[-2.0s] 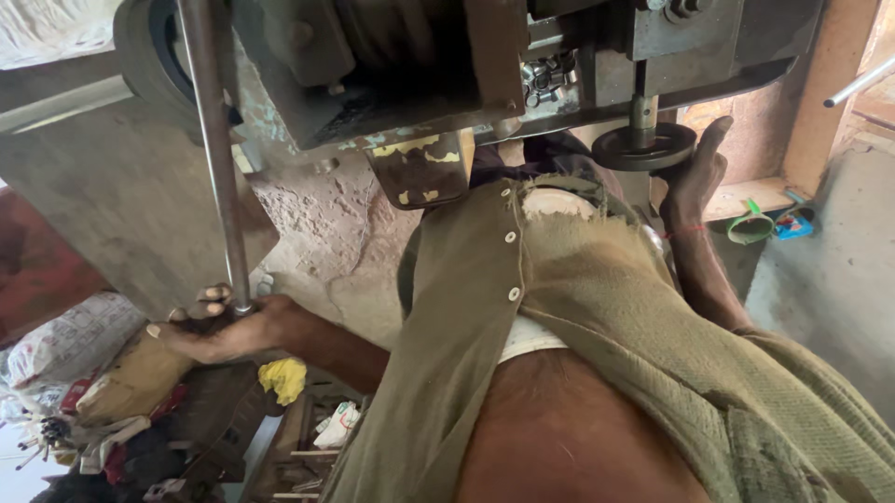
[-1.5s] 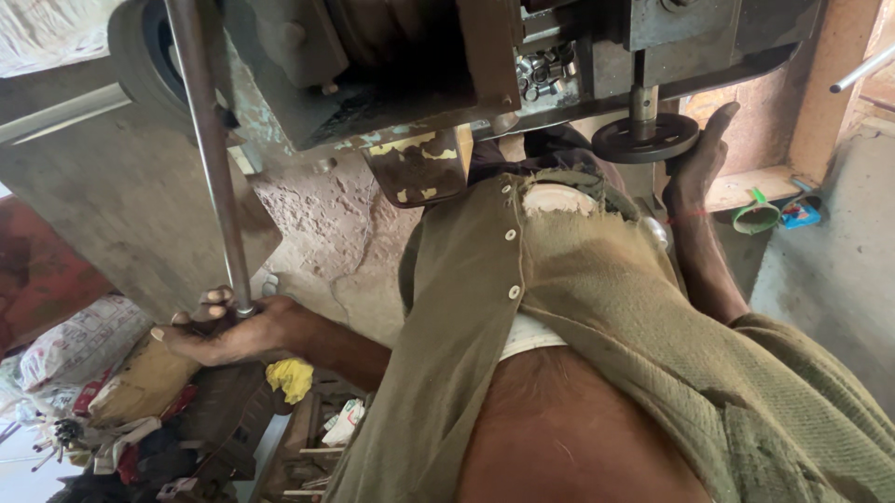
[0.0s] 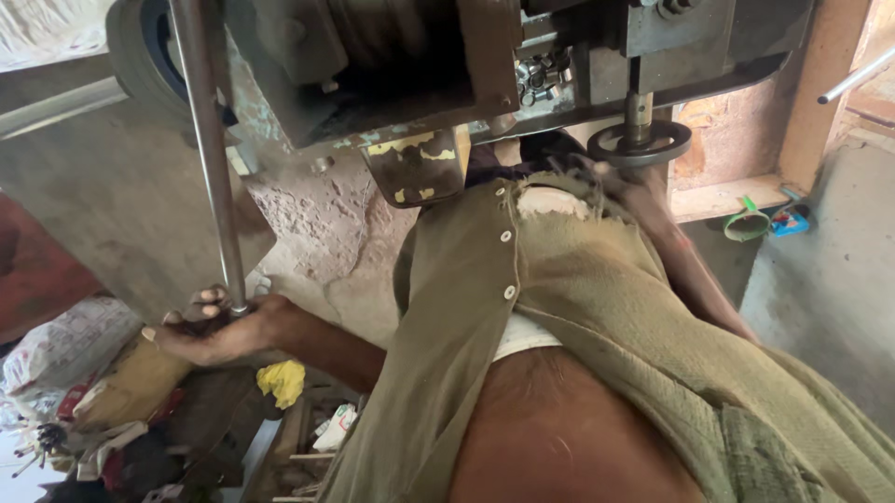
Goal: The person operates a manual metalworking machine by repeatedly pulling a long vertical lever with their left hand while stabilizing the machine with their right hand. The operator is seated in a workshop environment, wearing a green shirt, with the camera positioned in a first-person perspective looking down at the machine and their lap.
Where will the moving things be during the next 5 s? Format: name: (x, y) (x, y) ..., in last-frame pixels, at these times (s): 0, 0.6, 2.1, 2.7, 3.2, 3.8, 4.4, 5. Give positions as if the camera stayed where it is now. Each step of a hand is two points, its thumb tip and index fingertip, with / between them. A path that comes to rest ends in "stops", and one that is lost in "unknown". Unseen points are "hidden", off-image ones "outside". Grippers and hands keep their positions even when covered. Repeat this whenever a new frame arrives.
left hand: (155, 341)/(166, 317) (155, 346)/(172, 317) (157, 348)/(154, 314) (153, 345)/(174, 319) (166, 349)/(167, 316) (178, 348)/(168, 320) (176, 338)/(149, 315) (156, 348)/(164, 312)
right hand: (599, 165)/(603, 144) (729, 117)/(655, 127) (664, 150)/(654, 131) (730, 116)/(658, 129) (648, 155)/(635, 148) (596, 153)/(606, 156) (602, 153)/(596, 146) (732, 114)/(656, 128)

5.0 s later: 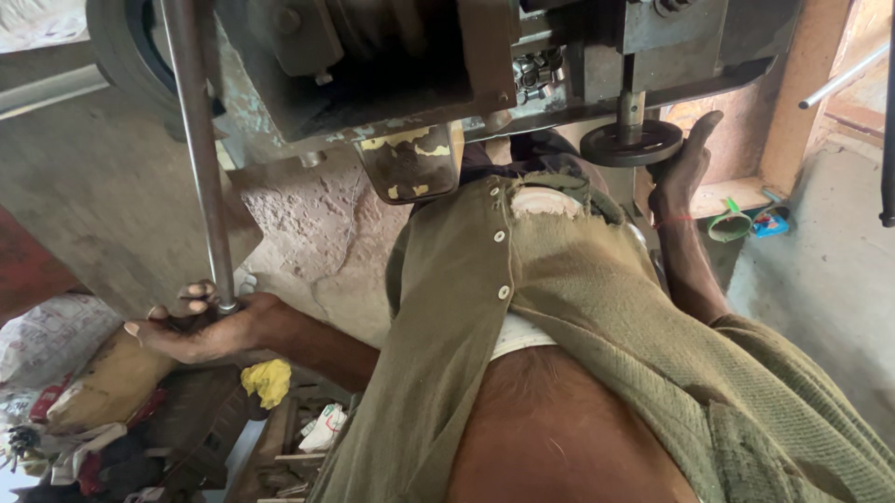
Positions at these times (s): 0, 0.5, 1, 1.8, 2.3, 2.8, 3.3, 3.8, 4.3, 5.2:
long steel lever: (203, 154) (213, 163) (221, 176) (205, 155) (211, 152) (239, 155) (205, 145) (229, 146) (213, 145) (203, 149)
left hand: (143, 344)/(151, 307) (183, 307)/(138, 323) (203, 296)/(170, 328) (182, 312)/(131, 332) (211, 289)/(168, 328) (185, 330)/(214, 306) (151, 346)/(131, 316) (182, 296)/(142, 310) (188, 324)/(162, 313) (137, 349)/(154, 315)
right hand: (723, 119)/(649, 131) (607, 158)/(592, 156) (588, 162)/(581, 155) (587, 164)/(585, 154) (603, 142)/(603, 141) (578, 168)/(577, 159) (577, 172)/(571, 162) (599, 175)/(605, 154) (722, 127)/(660, 156) (636, 153)/(628, 147)

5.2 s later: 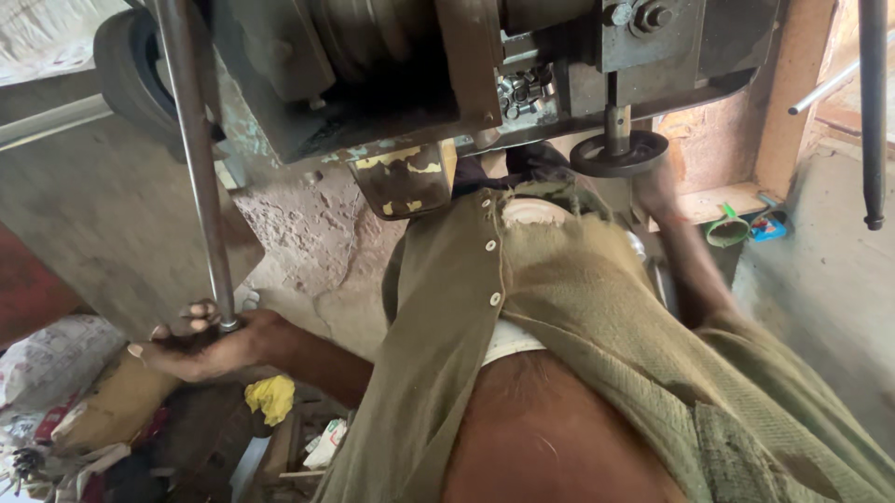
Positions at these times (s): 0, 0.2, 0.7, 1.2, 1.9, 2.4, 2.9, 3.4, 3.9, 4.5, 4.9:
left hand: (136, 359)/(153, 326) (144, 361)/(150, 332) (149, 359)/(159, 324) (143, 354)/(152, 320) (197, 328)/(148, 346) (136, 351)/(138, 314) (165, 359)/(139, 324) (148, 357)/(145, 321) (158, 364)/(141, 325) (177, 316)/(131, 338) (178, 337)/(163, 328)
right hand: (628, 154)/(620, 149) (596, 187)/(587, 178) (585, 178)/(587, 161) (646, 147)/(616, 168) (688, 137)/(638, 143) (633, 188)/(613, 195) (577, 171)/(570, 159) (626, 153)/(609, 183) (704, 123)/(635, 134) (618, 150)/(608, 156) (610, 158)/(599, 150)

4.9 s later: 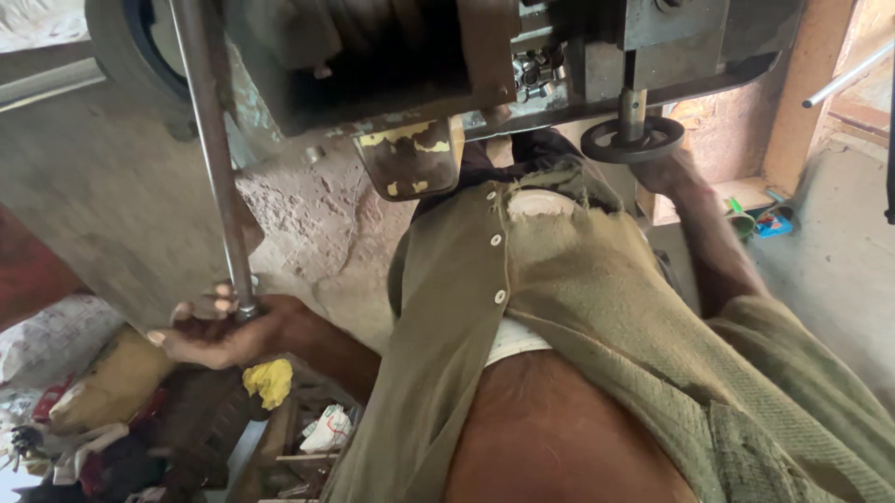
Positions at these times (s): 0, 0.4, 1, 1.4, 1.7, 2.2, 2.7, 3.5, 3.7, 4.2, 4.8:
long steel lever: (218, 156) (207, 150) (204, 150) (199, 148) (204, 146) (213, 149) (206, 147) (201, 149) (202, 150) (201, 146) (206, 143)
left hand: (184, 323)/(169, 313) (152, 339)/(163, 306) (160, 348)/(134, 318) (158, 345)/(134, 317) (187, 306)/(148, 320) (200, 296)/(154, 330) (210, 304)/(153, 331) (184, 305)/(144, 322) stops
right hand: (623, 148)/(613, 140) (645, 167)/(638, 146) (723, 113)/(649, 126) (722, 107)/(648, 120) (587, 152)/(586, 148) (591, 151)/(586, 152) (652, 158)/(641, 151) (727, 115)/(650, 126) (725, 119)/(649, 122) (658, 153)/(644, 151) (587, 163)/(591, 139)

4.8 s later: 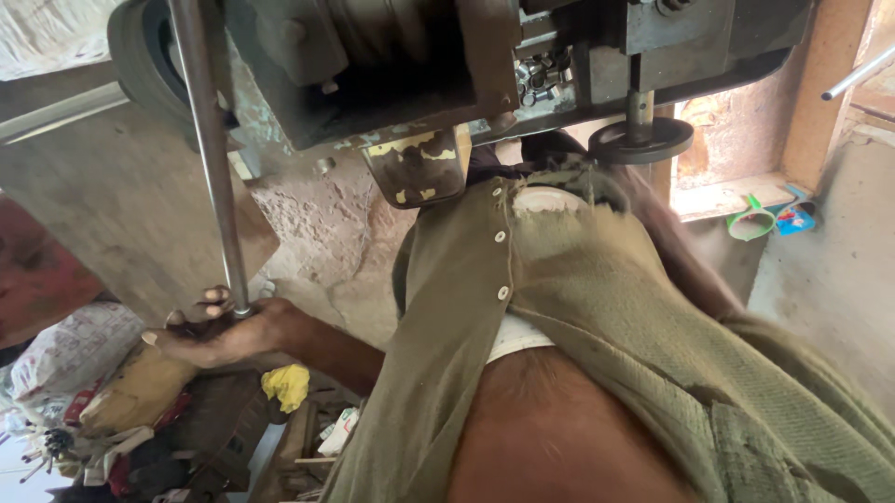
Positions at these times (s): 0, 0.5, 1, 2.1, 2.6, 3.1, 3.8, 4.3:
left hand: (196, 314)/(153, 331) (169, 350)/(159, 322) (156, 344)/(176, 320) (193, 321)/(149, 322) (161, 345)/(167, 321) (160, 344)/(178, 316) (214, 295)/(171, 325) (217, 310)/(186, 321)
right hand: (590, 167)/(593, 143) (662, 149)/(643, 132) (726, 118)/(651, 128) (609, 152)/(604, 139) (598, 170)/(601, 150) (731, 112)/(656, 123) (655, 136)/(644, 137) (630, 173)/(616, 162)

